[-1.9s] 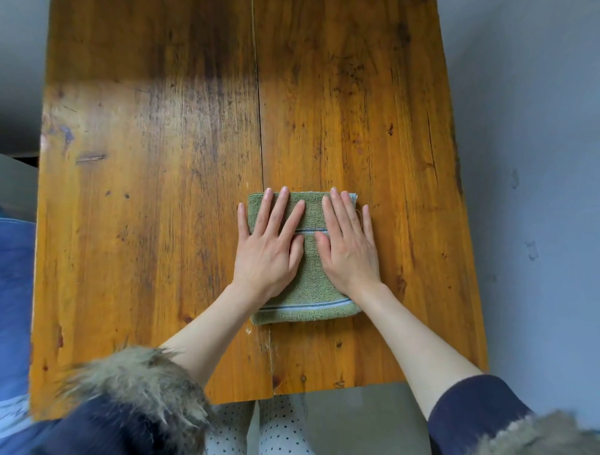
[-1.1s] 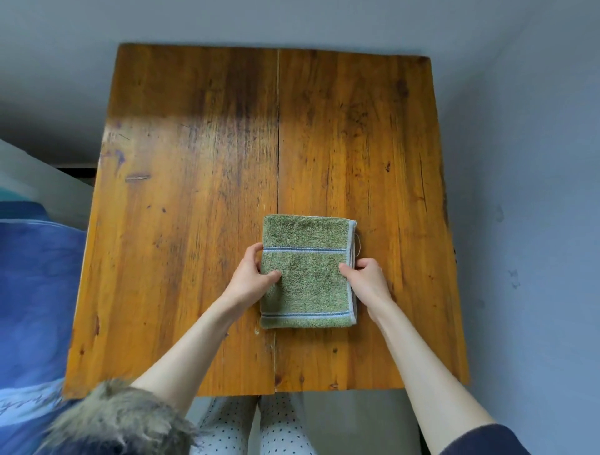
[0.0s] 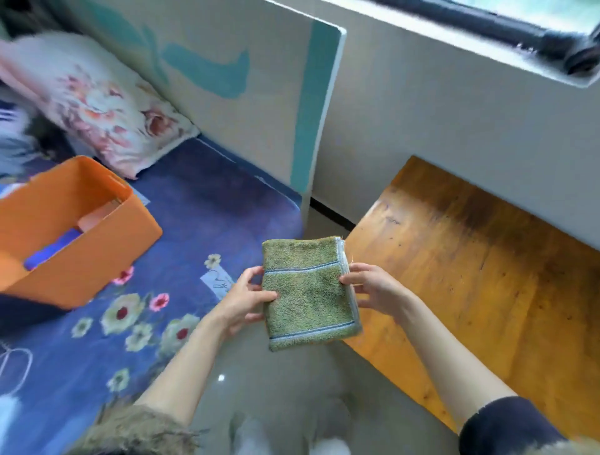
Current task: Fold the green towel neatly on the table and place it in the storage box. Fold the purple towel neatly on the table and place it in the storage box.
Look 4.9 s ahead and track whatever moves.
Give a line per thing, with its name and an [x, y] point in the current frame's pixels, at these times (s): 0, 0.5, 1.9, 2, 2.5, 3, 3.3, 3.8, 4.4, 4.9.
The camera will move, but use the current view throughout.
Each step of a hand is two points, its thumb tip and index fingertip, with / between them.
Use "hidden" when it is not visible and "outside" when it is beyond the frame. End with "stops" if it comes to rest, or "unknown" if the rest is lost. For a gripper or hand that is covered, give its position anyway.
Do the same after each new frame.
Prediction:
green striped towel: [308, 292] [122, 281] [53, 251] [54, 253] [61, 257] [56, 259] [56, 259] [56, 259] hidden hidden
left hand: [277, 296]/[271, 271] [80, 303]/[69, 280] [29, 271]/[7, 259] [36, 272]/[11, 254] [71, 279]/[37, 252] [57, 251]/[29, 238] [38, 212]/[19, 198] [77, 169]/[108, 151] outside/[236, 415] unknown
right hand: [339, 282]/[334, 273] [145, 257]/[143, 250] [76, 238]/[71, 237] [75, 236]/[76, 235] [86, 261]/[57, 240] [72, 240]/[58, 221] [60, 198]/[53, 178] [140, 180]/[166, 156] outside unknown

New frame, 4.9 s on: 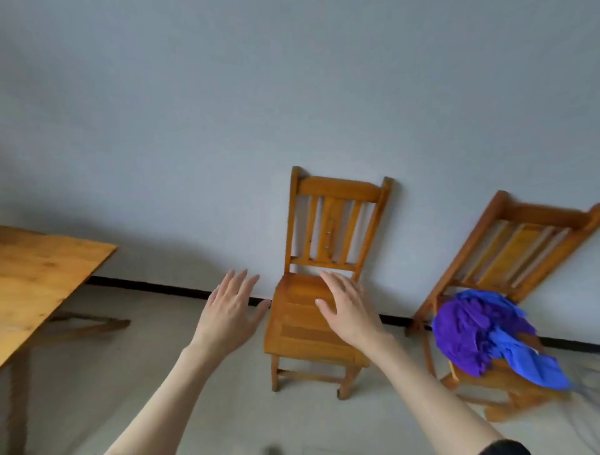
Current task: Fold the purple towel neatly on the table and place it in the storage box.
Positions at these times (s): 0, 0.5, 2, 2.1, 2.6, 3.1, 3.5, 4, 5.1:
purple towel: [471, 330] [471, 330] [482, 315] [488, 310] [520, 296] [549, 269] [527, 235] [397, 248] [77, 274]
left hand: [269, 300]/[257, 270] [450, 273]/[444, 258] [481, 309]/[482, 308] [488, 302]/[487, 304] [529, 273]/[526, 276] [524, 256]/[526, 256] [488, 220]/[490, 222] [359, 241]/[366, 236] outside
right hand: [315, 294]/[320, 266] [501, 293]/[506, 277] [510, 317]/[505, 318] [514, 308]/[507, 309] [526, 281]/[522, 280] [551, 244]/[558, 241] [525, 210]/[528, 208] [404, 205]/[405, 205] [66, 185]/[73, 189]

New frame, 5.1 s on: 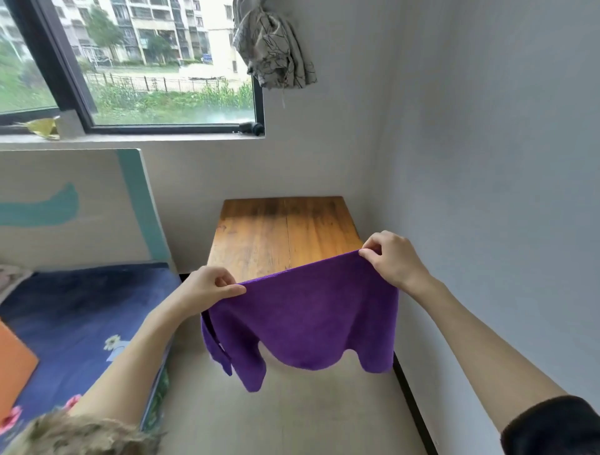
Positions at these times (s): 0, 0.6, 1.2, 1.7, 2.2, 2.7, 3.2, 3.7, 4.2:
purple towel: [302, 316] [282, 245] [290, 241] [288, 249] [282, 240] [277, 242] [279, 245] [277, 243] [277, 248]
left hand: [244, 290]/[235, 292] [237, 230]/[237, 229] [255, 217]/[256, 219] [250, 244]/[249, 242] [233, 245]/[233, 247] [214, 227]/[210, 223] [226, 258]/[221, 252] [216, 262]/[210, 254] [276, 254]/[280, 243]
right hand: [359, 248]/[362, 254] [337, 210]/[335, 214] [320, 207]/[322, 210] [290, 231]/[293, 226] [261, 256]/[266, 241] [261, 257]/[266, 241] [249, 258]/[253, 243] [249, 254]/[254, 241] [303, 256]/[311, 245]

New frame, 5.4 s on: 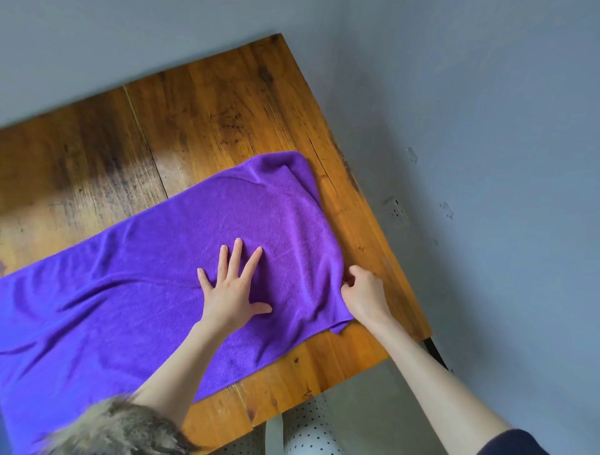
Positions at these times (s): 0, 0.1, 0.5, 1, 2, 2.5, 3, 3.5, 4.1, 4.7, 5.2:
purple towel: [173, 300] [174, 301] [170, 302] [173, 299] [189, 297] [196, 288] [203, 285] [200, 283] [219, 272] [240, 250] [122, 327]
left hand: [270, 306]/[256, 244] [270, 306]/[256, 244] [271, 304]/[256, 243] [271, 304]/[257, 244] [281, 284]/[262, 238] [299, 263]/[282, 210] [299, 263]/[281, 209] [274, 230]/[272, 215] [284, 166]/[292, 171] [314, 100]/[320, 95] [82, 181]/[88, 177]
right hand: [343, 280]/[340, 283] [324, 285]/[330, 285] [324, 281]/[334, 280] [353, 314]/[351, 299] [407, 274]/[400, 271] [328, 192]/[335, 208] [351, 165]/[356, 161] [321, 209]/[314, 196] [371, 222]/[383, 225] [407, 201]/[427, 212] [177, 311]/[188, 304]

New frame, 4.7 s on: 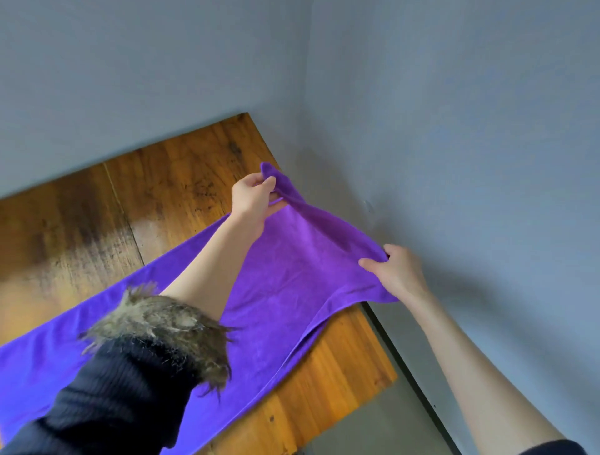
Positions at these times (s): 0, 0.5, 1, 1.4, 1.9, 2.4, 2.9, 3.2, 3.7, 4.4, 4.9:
purple towel: [211, 319] [89, 412] [103, 397] [127, 382] [159, 407] [174, 395] [137, 410] [138, 399] [162, 387] [115, 415] outside
left hand: [273, 180]/[278, 177] [63, 269]/[69, 266] outside [44, 393]/[34, 381] [141, 334]/[139, 306] [80, 390]/[66, 388] [10, 411]/[19, 407] outside [30, 403]/[18, 406] outside outside
right hand: [359, 259]/[376, 269] [150, 387]/[161, 379] outside [141, 393]/[135, 343] [169, 394]/[189, 394] [175, 280]/[168, 268] [153, 272]/[145, 275] [134, 249]/[130, 251] [135, 269]/[141, 270] [144, 267]/[147, 265] outside/[53, 208]

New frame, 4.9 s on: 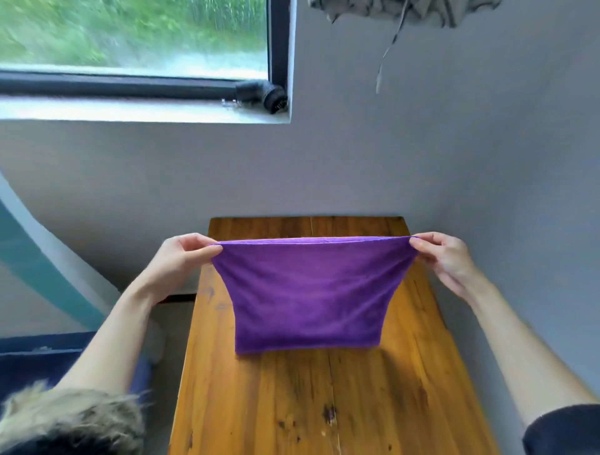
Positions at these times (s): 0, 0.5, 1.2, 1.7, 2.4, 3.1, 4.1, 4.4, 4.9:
purple towel: [311, 294] [319, 214] [309, 267] [305, 244] [303, 378] [299, 360] stops
left hand: [228, 249]/[222, 251] [193, 156]/[194, 158] [199, 212]/[205, 207] [200, 204]/[208, 203] [218, 384]/[221, 388] [228, 324]/[233, 322] [283, 360]/[282, 338] [253, 364]/[251, 343] [261, 345]/[258, 324]
right hand: [401, 237]/[406, 240] [449, 164]/[449, 162] [420, 212]/[410, 209] [414, 203]/[405, 197] [389, 384]/[383, 382] [367, 324]/[364, 322] [309, 352]/[312, 330] [337, 347]/[340, 327] [336, 340]/[340, 320]

